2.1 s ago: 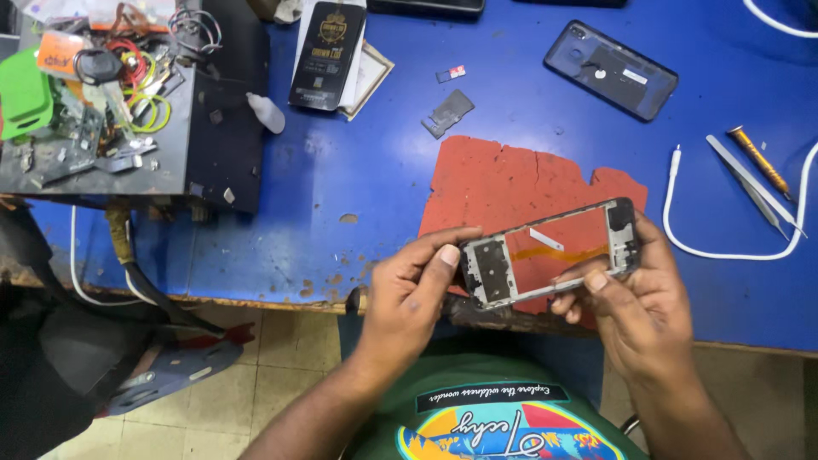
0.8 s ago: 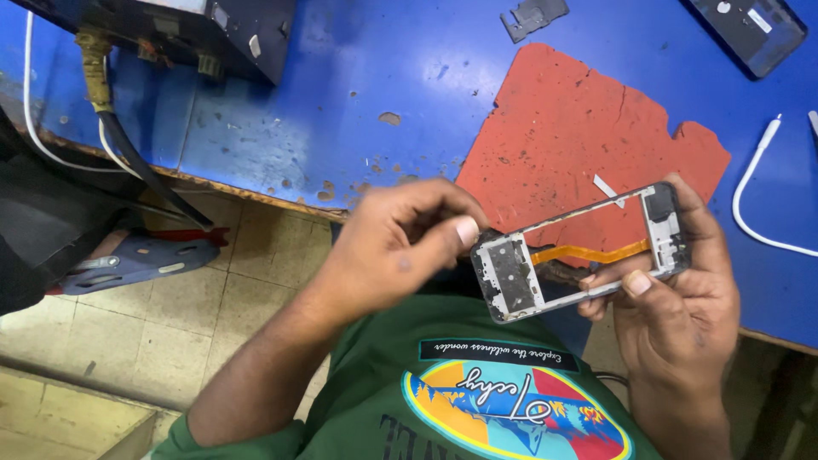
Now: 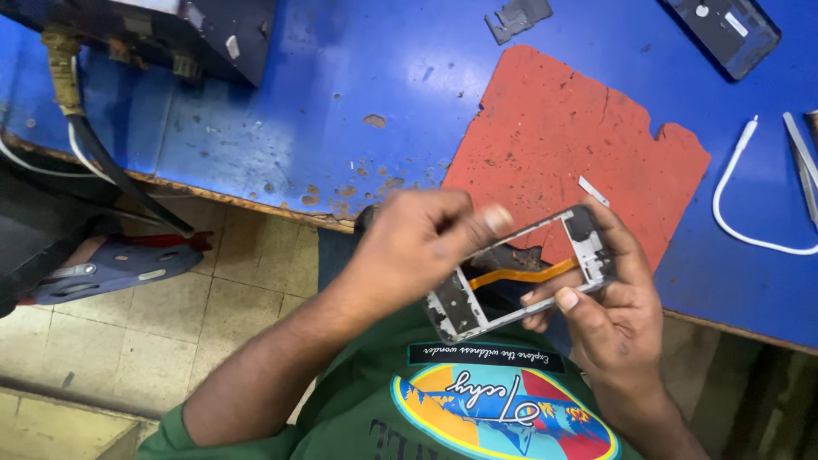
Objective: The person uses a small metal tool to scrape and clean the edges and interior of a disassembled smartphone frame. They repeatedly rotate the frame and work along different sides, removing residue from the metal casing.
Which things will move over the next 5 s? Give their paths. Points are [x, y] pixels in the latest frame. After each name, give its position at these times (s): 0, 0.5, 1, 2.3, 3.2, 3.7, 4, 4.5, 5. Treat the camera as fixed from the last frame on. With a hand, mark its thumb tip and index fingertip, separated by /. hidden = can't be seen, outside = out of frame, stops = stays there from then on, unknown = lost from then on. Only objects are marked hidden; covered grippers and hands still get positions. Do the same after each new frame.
smartphone frame with orange ribbon cable: [518, 272] [526, 246] [482, 225] [598, 218] [595, 220] [590, 223] [589, 225] [596, 226] [654, 168]
small metal scraper blade: [593, 192] [593, 192] [594, 184] [617, 213] [607, 209] [598, 206] [596, 207] [642, 201] [663, 212]
left hand: [496, 213]/[452, 245] [489, 316]/[474, 202] [458, 274]/[433, 184] [557, 260]/[588, 164] [562, 262]/[588, 165] [551, 264]/[588, 168] [550, 266]/[587, 173] [542, 269]/[588, 174] [638, 207]/[641, 72]
right hand: [569, 289]/[595, 207] [564, 274]/[597, 201] [601, 194]/[610, 190] [628, 226]/[632, 216] [619, 218]/[620, 214] [609, 213]/[613, 208] [605, 213]/[608, 205] [657, 210]/[657, 212] [666, 221]/[672, 210]

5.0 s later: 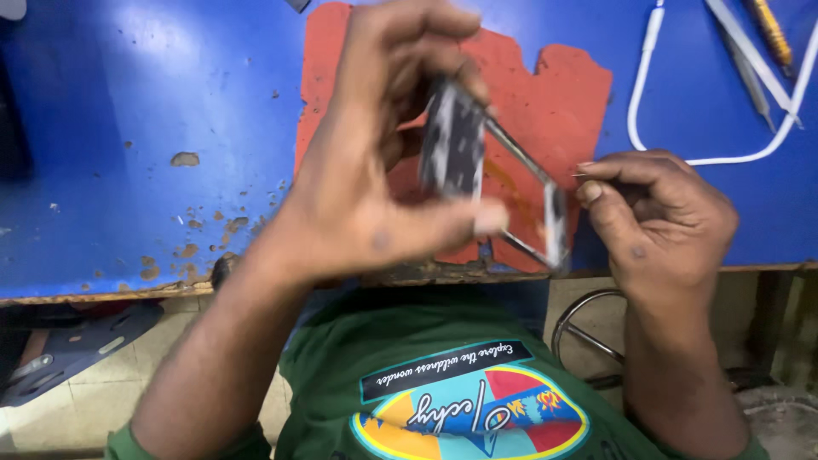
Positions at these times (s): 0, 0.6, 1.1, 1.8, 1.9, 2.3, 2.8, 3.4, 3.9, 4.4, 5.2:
smartphone frame with orange ribbon cable: [496, 172] [514, 128] [549, 144] [549, 146] [548, 147] [550, 147] [549, 145] [548, 146] [548, 146] [549, 145] [554, 137]
small metal scraper blade: [579, 176] [584, 135] [560, 116] [548, 126] [550, 119] [550, 121] [549, 122] [546, 133] [539, 145] [541, 162] [535, 183]
left hand: [492, 226]/[441, 40] [560, 87]/outside [550, 127]/[549, 38] [545, 129]/[549, 46] stops
right hand: [591, 181]/[595, 166] [601, 146]/[606, 128] [568, 125]/[579, 110] [554, 132]/[566, 121] [557, 132]/[570, 121] [559, 134]/[572, 123] [556, 141]/[569, 127] [554, 147]/[567, 133] [546, 159]/[557, 142] [544, 174]/[558, 153] [545, 195]/[554, 178]

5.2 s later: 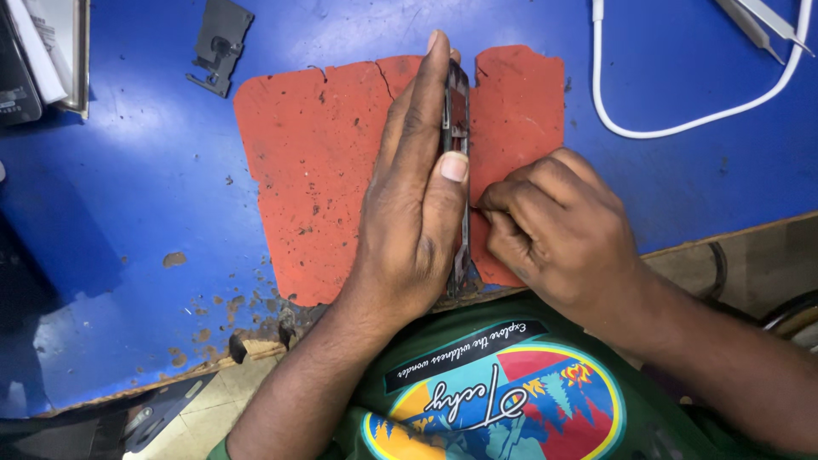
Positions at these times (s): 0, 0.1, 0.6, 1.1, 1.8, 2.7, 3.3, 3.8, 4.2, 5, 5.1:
smartphone frame with orange ribbon cable: [460, 175] [460, 175] [459, 173] [457, 170] [457, 170] [408, 217] [426, 199] [412, 171] [421, 210] [426, 272] [431, 275]
small metal scraper blade: [476, 208] [476, 212] [477, 232] [472, 244] [474, 259] [490, 285] [506, 188] [477, 195] [477, 212] [498, 212] [496, 209]
left hand: [450, 157]/[428, 61] [449, 157]/[427, 61] [449, 157]/[427, 62] [446, 151]/[429, 64] [449, 148]/[427, 66] [367, 190]/[344, 97] [420, 166]/[409, 67] [386, 115]/[389, 39] [422, 203]/[410, 105] [481, 347]/[449, 262] [485, 348]/[445, 267]
right hand: [492, 217]/[491, 201] [491, 220]/[491, 202] [491, 236]/[491, 223] [484, 249]/[487, 240] [491, 274]/[493, 259] [506, 285]/[495, 284] [525, 188]/[515, 178] [496, 196]/[489, 187] [494, 216]/[491, 204] [508, 213]/[509, 208] [508, 210]/[510, 205]

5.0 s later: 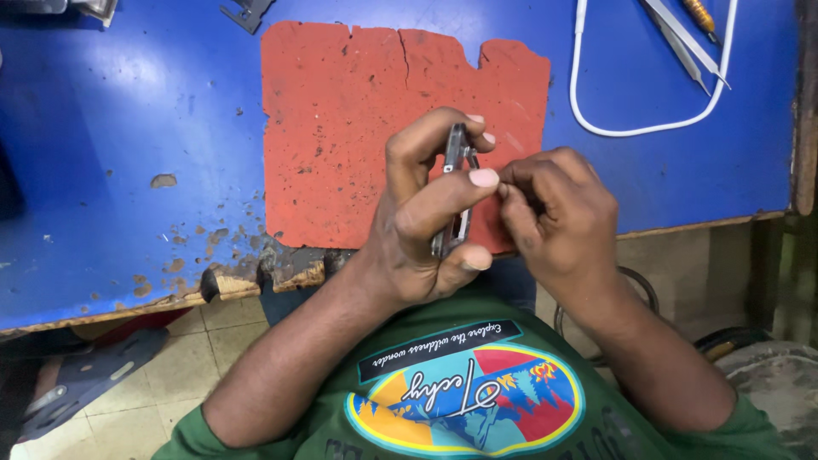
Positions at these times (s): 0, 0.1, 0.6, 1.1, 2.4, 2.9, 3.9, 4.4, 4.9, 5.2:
smartphone frame with orange ribbon cable: [455, 192] [460, 194] [435, 148] [436, 147] [456, 133] [465, 159] [457, 212] [461, 213] [456, 213] [455, 215]
small metal scraper blade: [498, 184] [497, 181] [491, 177] [489, 182] [490, 184] [491, 190] [492, 189] [500, 190] [491, 193] [484, 228]
left hand: [492, 264]/[477, 183] [494, 266]/[475, 184] [442, 199]/[393, 57] [448, 208]/[400, 69] [479, 174]/[427, 31] [485, 238]/[450, 107] [488, 291]/[469, 204] [492, 289]/[468, 208] [486, 295]/[464, 209] [487, 297]/[469, 216]
right hand: [506, 187]/[510, 179] [506, 184]/[510, 177] [502, 181]/[505, 171] [502, 189]/[502, 175] [503, 192]/[502, 174] [506, 199]/[505, 186] [502, 200]/[504, 187] [515, 193]/[518, 184] [503, 200]/[506, 188] [495, 238]/[498, 225]

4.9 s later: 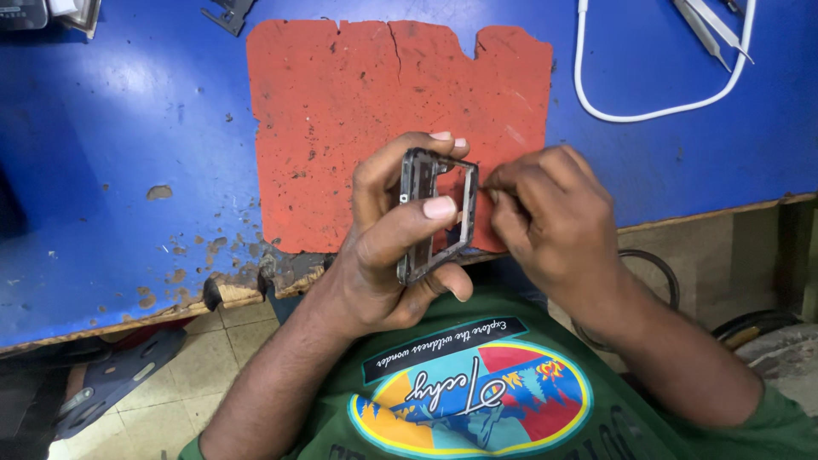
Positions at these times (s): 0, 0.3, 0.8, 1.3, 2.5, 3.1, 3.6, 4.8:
smartphone frame with orange ribbon cable: [438, 213] [438, 216] [436, 235] [450, 244] [442, 214] [459, 239] [462, 247] [337, 221]
small metal scraper blade: [483, 188] [477, 225] [484, 209] [484, 227] [492, 181] [492, 191] [491, 193] [540, 193]
left hand: [477, 298]/[443, 211] [478, 299]/[449, 218] [480, 304]/[450, 248] [491, 309]/[463, 277] [472, 283]/[433, 279] [463, 291]/[465, 333] [468, 276]/[472, 332] [224, 302]/[190, 133]
right hand: [496, 194]/[498, 182] [490, 234]/[491, 222] [501, 215]/[504, 203] [499, 241]/[500, 226] [507, 189]/[504, 176] [507, 198]/[505, 185] [502, 204]/[505, 195] [553, 199]/[550, 187]

